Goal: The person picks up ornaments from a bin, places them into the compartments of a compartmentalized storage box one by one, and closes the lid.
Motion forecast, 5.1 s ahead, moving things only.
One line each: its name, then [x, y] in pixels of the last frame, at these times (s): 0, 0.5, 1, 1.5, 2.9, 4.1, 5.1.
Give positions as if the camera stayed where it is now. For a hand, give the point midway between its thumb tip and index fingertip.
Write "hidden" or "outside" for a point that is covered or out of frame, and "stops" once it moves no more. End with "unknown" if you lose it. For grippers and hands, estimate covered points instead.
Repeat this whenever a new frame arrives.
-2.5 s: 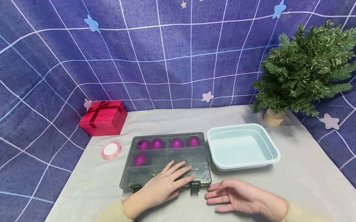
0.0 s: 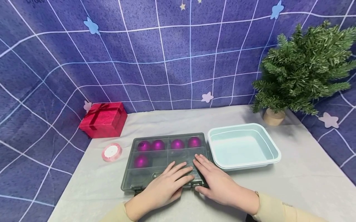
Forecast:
left hand: [184, 183] [184, 183] [185, 183] [165, 171] [123, 169] stops
right hand: [191, 174] [190, 174] [190, 174] [191, 174] [190, 175] [137, 205] [136, 204]

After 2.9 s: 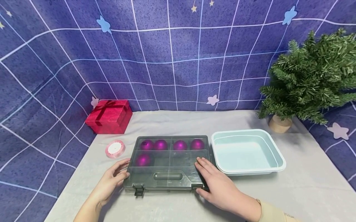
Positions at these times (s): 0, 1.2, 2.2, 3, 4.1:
right hand: [192, 177] [137, 204] [137, 202] [136, 185] [134, 181]

